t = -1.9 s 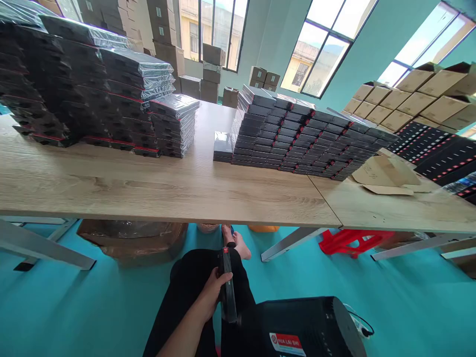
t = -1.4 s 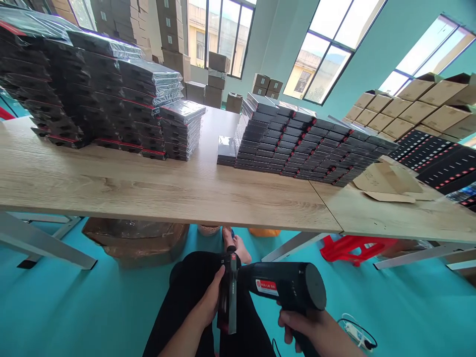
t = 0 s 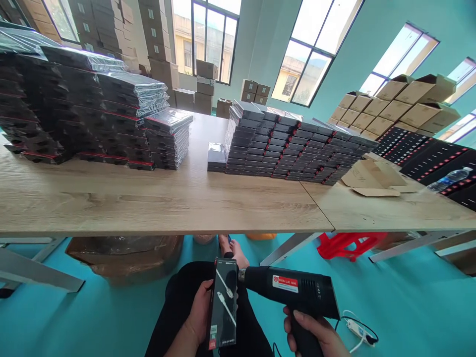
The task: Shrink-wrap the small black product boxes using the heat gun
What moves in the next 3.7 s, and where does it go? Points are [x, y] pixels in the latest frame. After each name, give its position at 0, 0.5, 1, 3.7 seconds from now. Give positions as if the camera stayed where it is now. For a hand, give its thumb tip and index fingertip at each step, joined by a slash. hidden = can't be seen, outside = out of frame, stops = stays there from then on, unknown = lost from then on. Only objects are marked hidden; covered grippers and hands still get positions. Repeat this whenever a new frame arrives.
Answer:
black heat gun: [292, 291] [273, 308] hidden [276, 270]
left hand: [219, 277]/[233, 280] [219, 277]/[226, 279] [216, 275]/[229, 270] [217, 277]/[230, 278]
right hand: [292, 306]/[285, 312] [277, 337]/[273, 338] unknown

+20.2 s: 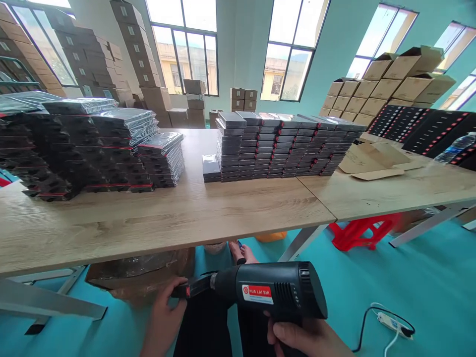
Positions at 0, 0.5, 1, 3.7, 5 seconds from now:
black heat gun: [269, 291] [275, 289] [280, 288] [238, 317] [245, 312]
small black cable box: [195, 288] [189, 293] [197, 291] [190, 313] [195, 312]
left hand: [185, 295]/[188, 281] [187, 296]/[190, 283] [183, 298]/[187, 284] [186, 300]/[188, 289] [194, 296]/[202, 286]

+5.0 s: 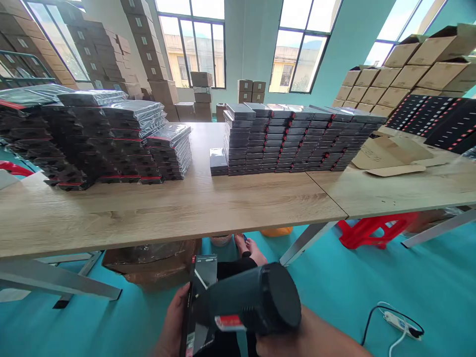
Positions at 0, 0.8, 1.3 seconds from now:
black heat gun: [248, 302] [265, 293] [273, 289]
small black cable box: [199, 300] [194, 294] [191, 291]

